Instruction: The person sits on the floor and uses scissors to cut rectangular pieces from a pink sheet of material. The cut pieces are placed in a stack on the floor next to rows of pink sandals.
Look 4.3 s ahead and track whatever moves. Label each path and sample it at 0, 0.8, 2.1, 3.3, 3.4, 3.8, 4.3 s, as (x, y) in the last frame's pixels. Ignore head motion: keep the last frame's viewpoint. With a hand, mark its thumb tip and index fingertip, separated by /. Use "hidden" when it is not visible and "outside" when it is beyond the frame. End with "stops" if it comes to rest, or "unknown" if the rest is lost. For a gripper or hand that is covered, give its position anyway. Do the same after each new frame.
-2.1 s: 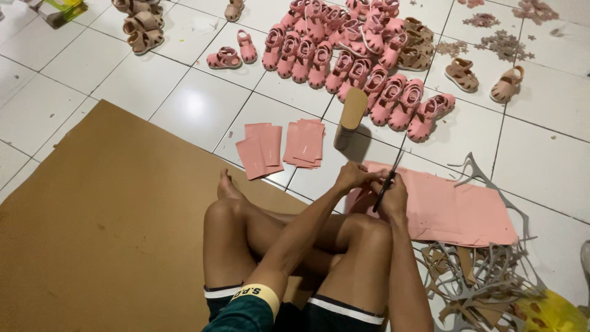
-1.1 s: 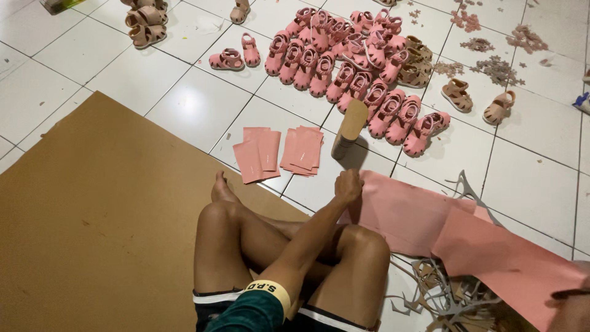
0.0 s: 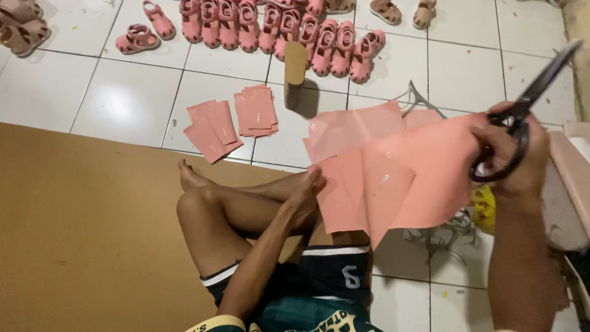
black scissors: (518, 115) (351, 215) (310, 192) (363, 194) (368, 195) (379, 211) (428, 213)
pink sheet: (401, 175) (329, 192) (317, 196) (320, 194) (322, 194) (327, 198) (347, 185)
small pink rectangle: hidden hidden (264, 188) (262, 117) stops
left hand: (330, 173)/(332, 160) (309, 211)/(308, 204) (260, 182)/(259, 174) (280, 145)/(266, 145) (292, 169)/(284, 168) (298, 201)/(300, 196) (298, 191)/(301, 189)
right hand: (477, 127)/(493, 117) (343, 223)/(352, 215) (293, 196)/(302, 185) (358, 187)/(356, 188) (365, 189)/(363, 189) (371, 208)/(370, 209) (413, 202)/(420, 205)

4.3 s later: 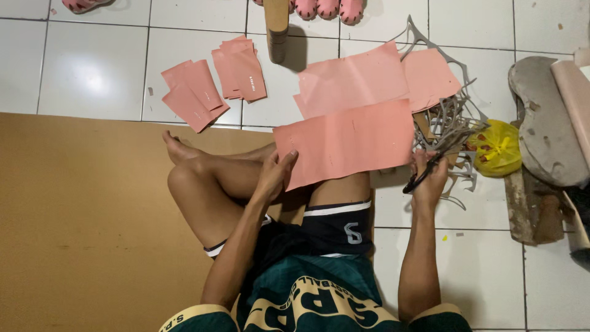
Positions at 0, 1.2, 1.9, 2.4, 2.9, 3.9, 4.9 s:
black scissors: (431, 164) (371, 207) (320, 202) (318, 191) (316, 179) (313, 170) (345, 165)
pink sheet: (345, 143) (323, 145) (318, 147) (318, 144) (319, 141) (321, 149) (326, 147)
left hand: (293, 154)/(297, 152) (296, 165)/(295, 154) (290, 167)/(287, 152) (292, 166)/(289, 156) (292, 156)/(288, 147) (293, 167)/(289, 154) (217, 123)/(208, 113)
right hand: (416, 154)/(422, 156) (359, 202)/(358, 199) (312, 202)/(308, 208) (309, 191)/(308, 202) (307, 179)/(309, 191) (303, 170)/(309, 184) (344, 158)/(333, 164)

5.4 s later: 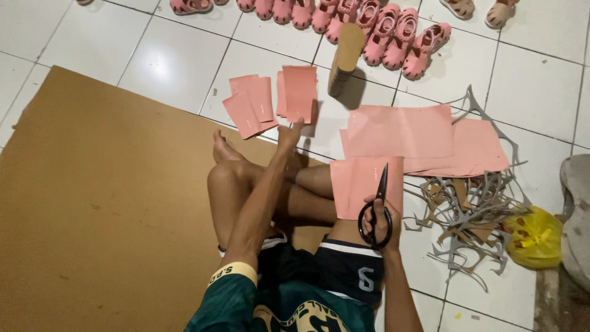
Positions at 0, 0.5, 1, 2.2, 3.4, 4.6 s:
black scissors: (378, 208) (383, 211) (361, 267) (360, 236) (356, 203) (401, 230)
pink sheet: (365, 186) (368, 188) (373, 190) (371, 192) (383, 191) (375, 188)
small pink rectangle: (299, 93) (306, 110) stops
small pink rectangle: hidden hidden hidden hidden (328, 190) (268, 113)
left hand: (308, 111)/(288, 117) (347, 191)/(349, 183) (352, 200)/(353, 189) (349, 202)/(346, 194) (339, 208)/(335, 199) (353, 192)/(349, 184)
right hand: (378, 200)/(365, 203) (385, 203)/(369, 205) (361, 264)/(348, 267) (353, 234)/(345, 243) (349, 201)/(348, 218) (415, 220)/(395, 208)

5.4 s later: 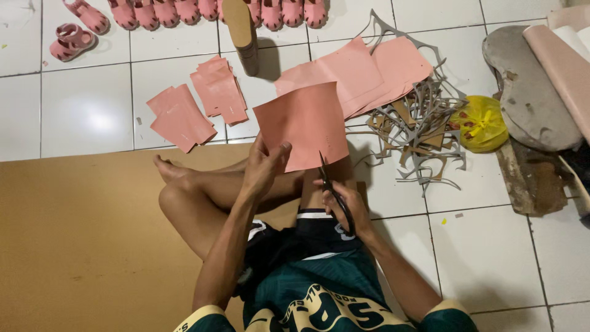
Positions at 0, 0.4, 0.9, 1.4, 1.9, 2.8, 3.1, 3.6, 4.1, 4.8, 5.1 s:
black scissors: (333, 191) (329, 186) (332, 186) (330, 183) (330, 186) (319, 171) (326, 165) (325, 163) (335, 164) (287, 176) (272, 172)
pink sheet: (302, 126) (299, 127) (308, 137) (305, 146) (309, 151) (298, 157) (293, 155) (293, 155) (292, 157) (203, 115) (217, 120)
small pink rectangle: hidden hidden hidden hidden hidden hidden (237, 139) (213, 86) stops
left hand: (288, 144)/(285, 132) (284, 144)/(281, 132) (296, 153)/(293, 138) (301, 152)/(296, 140) (303, 150)/(296, 143) (274, 159)/(273, 151) (224, 149)/(215, 141) (253, 129)/(243, 127) (289, 160)/(287, 163) (203, 127)/(190, 113) (220, 131)/(209, 123)
right hand: (324, 195)/(316, 185) (318, 191)/(317, 189) (323, 189)/(323, 197) (322, 188)/(324, 195) (321, 189)/(322, 195) (317, 171)/(309, 176) (325, 155)/(313, 164) (326, 153)/(313, 160) (342, 156)/(323, 158) (277, 176)/(277, 174) (261, 176)/(258, 168)

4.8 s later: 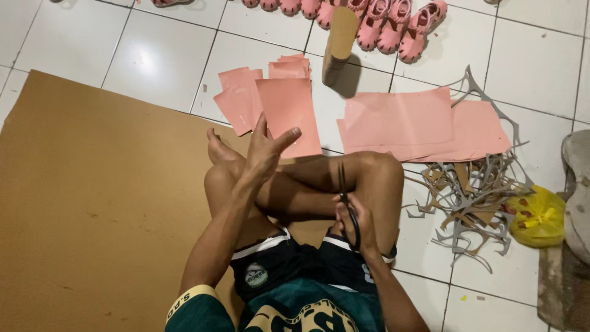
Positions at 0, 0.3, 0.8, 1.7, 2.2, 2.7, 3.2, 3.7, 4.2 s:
black scissors: (347, 205) (341, 199) (350, 199) (368, 202) (373, 202) (385, 198) (390, 195) (401, 184) (400, 185)
pink sheet: (289, 115) (304, 127) (313, 138) (337, 177) (333, 188) (247, 100) stops
pink sheet: (399, 120) (399, 120) (399, 120) (399, 120) (399, 120) (399, 120) (399, 120) (408, 118) (413, 120)
left hand: (292, 129)/(281, 110) (312, 143)/(302, 129) (323, 157)/(314, 145) (349, 193)/(346, 178) (344, 202)/(340, 194) (246, 109)/(227, 109) (339, 124)/(334, 112) (384, 97)/(378, 94) (388, 107)/(384, 100)
right hand: (339, 203)/(335, 198) (333, 201)/(325, 187) (341, 204)/(336, 204) (360, 205)/(354, 206) (372, 202)/(359, 207) (394, 191)/(373, 192) (397, 190)/(379, 188) (402, 182)/(384, 182) (397, 182)/(384, 183)

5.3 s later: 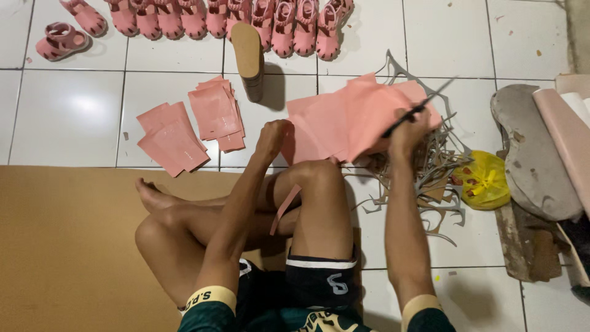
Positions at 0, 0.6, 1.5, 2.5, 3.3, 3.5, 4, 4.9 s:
black scissors: (415, 111) (550, 102) (435, 182) (527, 111) (327, 184) (291, 206) (308, 226) (343, 269)
thin pink strip: (284, 207) (284, 207) (284, 207) (284, 207) (284, 207) (277, 222) (276, 217) (399, 230)
pink sheet: (383, 115) (455, 132) (340, 192) (420, 143) (381, 135) stops
pink sheet: hidden hidden hidden (309, 217) (156, 167) (97, 156) (252, 186) (304, 187)
left hand: (289, 129)/(293, 128) (329, 152)/(320, 130) (264, 199)/(250, 179) (235, 244)/(232, 227) (149, 193)/(139, 184) (79, 213)/(44, 208) (215, 177)/(201, 161) (290, 210)/(287, 194)
right hand: (400, 111)/(413, 103) (518, 112)/(530, 98) (413, 185)/(424, 177) (481, 101)/(507, 107) (332, 192)/(338, 180) (293, 209)/(283, 196) (290, 209)/(292, 196) (335, 273)/(336, 264)

